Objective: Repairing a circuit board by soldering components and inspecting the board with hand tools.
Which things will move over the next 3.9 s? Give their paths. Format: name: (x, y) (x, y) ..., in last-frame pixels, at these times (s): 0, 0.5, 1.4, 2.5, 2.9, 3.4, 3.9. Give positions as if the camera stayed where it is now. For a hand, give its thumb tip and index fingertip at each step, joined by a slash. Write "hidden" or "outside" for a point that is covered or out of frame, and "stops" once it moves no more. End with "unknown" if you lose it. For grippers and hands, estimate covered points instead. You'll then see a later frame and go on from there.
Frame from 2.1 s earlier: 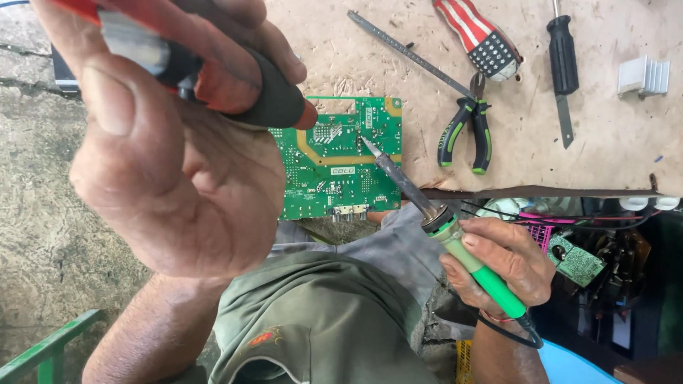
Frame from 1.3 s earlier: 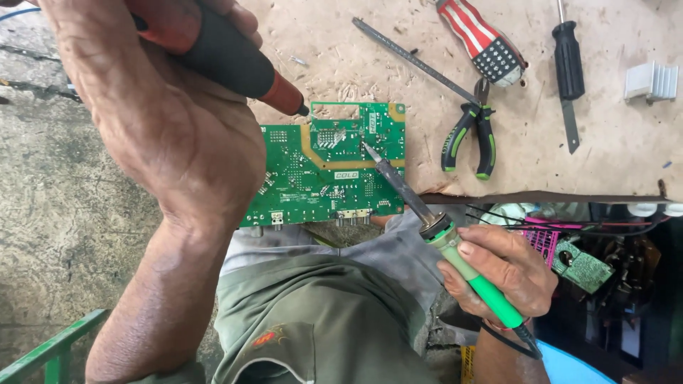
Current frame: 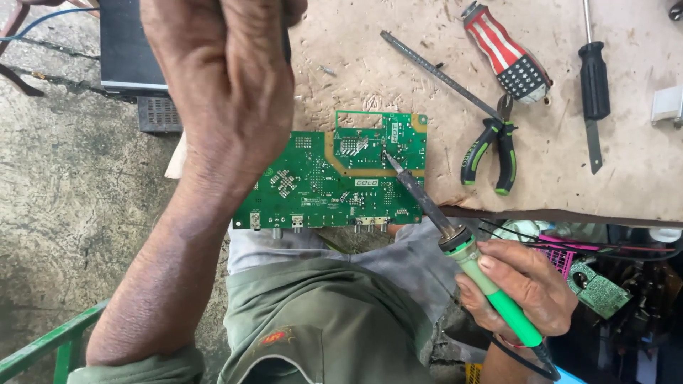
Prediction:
green-handled soldering iron: (462, 250) (457, 248) (454, 244) (459, 238) (457, 236) (458, 237) (462, 231)
red and black desoldering pump: (286, 43) (284, 52) (352, 91) (370, 41) (378, 28) (381, 38) (389, 32)
left hand: outside (298, 31)/(298, 95) outside (369, 62)/outside (379, 58)/(408, 15) (391, 69)/(395, 2) (405, 63)/(413, 10)
right hand: (457, 274)/(486, 259) (448, 278)/(479, 261) (449, 279)/(483, 256) (462, 270)/(490, 246) (462, 264)/(483, 246) (463, 268)/(488, 249) (468, 264)/(490, 240)

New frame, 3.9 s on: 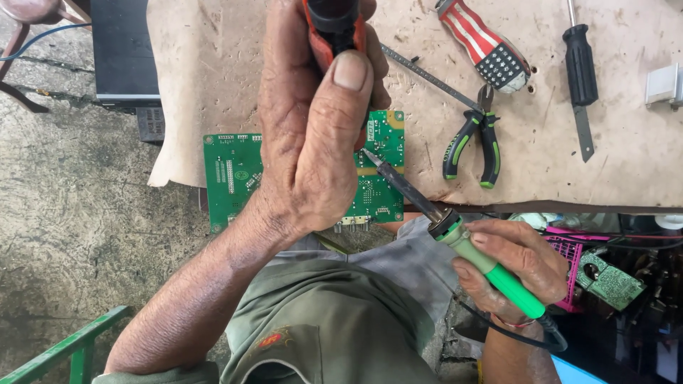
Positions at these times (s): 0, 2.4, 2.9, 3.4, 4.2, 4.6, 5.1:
green circuit board: (365, 183) (365, 183) (365, 183) (365, 183) (312, 195) (308, 199) (331, 226)
green-handled soldering iron: (449, 229) (518, 280) (520, 298) (521, 311) (487, 306) (484, 307) (529, 321)
red and black desoldering pump: (336, 32) (329, 5) (332, 32) stops
left hand: (348, 64)/(365, 8) (220, 49)/(223, 38) unknown
right hand: (457, 263)/(478, 237) (517, 307)/(545, 299) (517, 323)/(544, 311) (521, 339)/(550, 320) (491, 334)/(512, 313) (490, 334)/(516, 313) (525, 354)/(548, 326)

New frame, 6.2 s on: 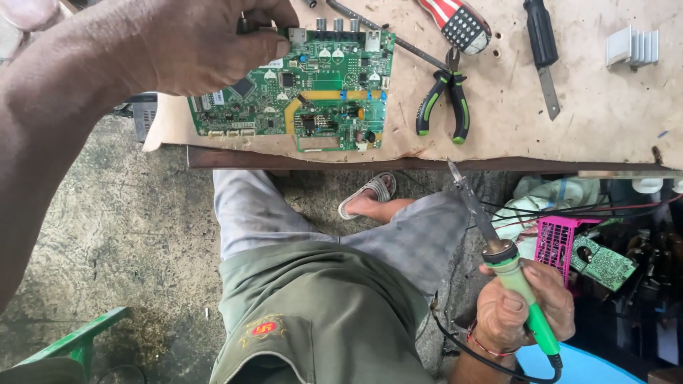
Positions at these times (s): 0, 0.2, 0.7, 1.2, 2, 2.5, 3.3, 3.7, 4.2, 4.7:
green circuit board: (286, 96) (290, 97) (289, 85) (249, 84) (310, 42) (288, 141) (289, 148) (283, 161) (293, 98) (292, 142)
green-handled soldering iron: (503, 259) (500, 262) (555, 257) outside (650, 61) stops
left hand: (285, 42)/(291, 46) (285, 44)/(298, 51) (281, 32)/(282, 33) (243, 42)/(241, 31) (296, 23)/(263, 14) (289, 186)/(295, 184) (298, 193)/(297, 188) (321, 227)/(297, 249) (332, 196)/(319, 176) (285, 168)/(281, 139)
right hand: (508, 298)/(529, 274) (506, 299)/(526, 277) (569, 288)/(564, 276) (619, 128)/(646, 108) (677, 141)/outside (418, 200)/(435, 173) (379, 196)/(384, 176) (375, 212)/(379, 199) (424, 124)/(427, 109) (387, 196)/(388, 184)

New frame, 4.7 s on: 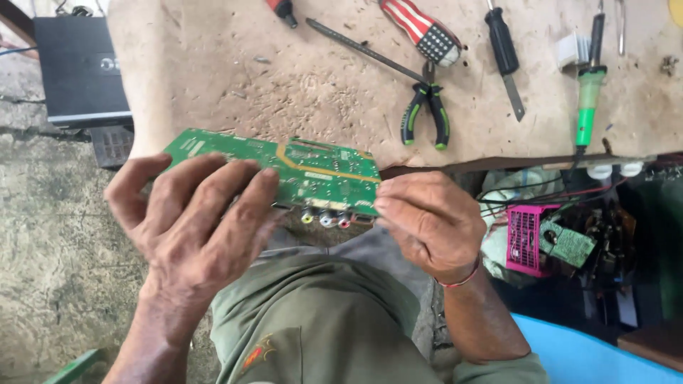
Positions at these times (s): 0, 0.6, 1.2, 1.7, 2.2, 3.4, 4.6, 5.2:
green circuit board: (283, 173) (250, 177) (222, 180) (281, 93) (268, 68) (248, 87) (228, 103) (230, 125)
black-handled screwdriver: (502, 41) (502, 41) (502, 41) (499, 35) (627, 51) (447, 139) stops
flat metal cutter blade: (513, 97) (513, 97) (513, 97) (513, 97) (513, 97) (505, 83) (411, 136) (311, 140)
green and black cutting pliers: (427, 100) (418, 101) (412, 101) stops
right hand: (380, 216)/(379, 205) (420, 133)/(428, 110) (505, 92)/(509, 88) (486, 51)/(511, 24) (656, 106)/(622, 101) (504, 91)/(518, 75) (406, 165)/(413, 123) (318, 162)/(315, 137)

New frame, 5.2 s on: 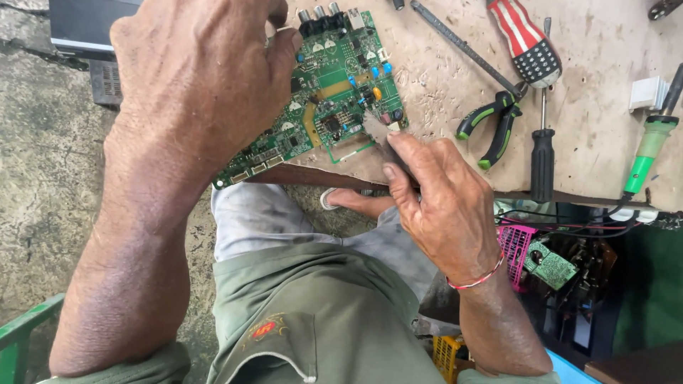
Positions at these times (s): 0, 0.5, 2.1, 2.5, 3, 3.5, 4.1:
flat metal cutter blade: (382, 137) (375, 126) (366, 123) (370, 121) (382, 120) (390, 99) hidden
left hand: (286, 37)/(267, 24) (282, 40)/(274, 56) (275, 53)/(263, 55) (284, 53)/(272, 47) (284, 39)/(274, 39) (290, 22)/(266, 30) (290, 36)/(268, 40)
right hand: (390, 164)/(393, 136) (393, 159)/(386, 134) (320, 207)/(375, 131) (322, 214)/(379, 128) (327, 226)/(397, 133) (435, 94)/(404, 88) (389, 40)/(414, 92)

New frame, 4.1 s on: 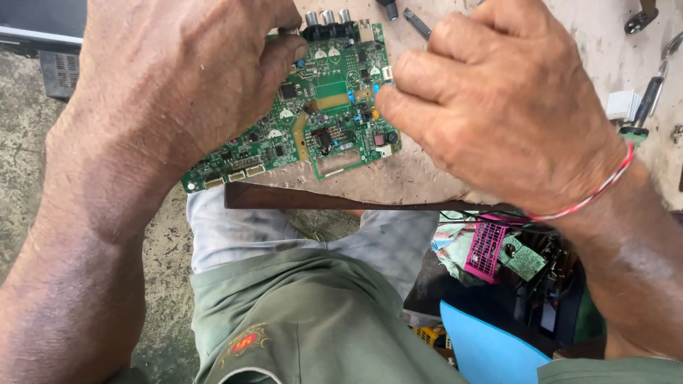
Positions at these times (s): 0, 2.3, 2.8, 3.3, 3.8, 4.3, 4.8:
green circuit board: (293, 109) hidden (357, 66) (412, 67) (328, 120) (314, 140) (321, 144)
flat metal cutter blade: hidden hidden (487, 83) (459, 153) (431, 222) hidden hidden

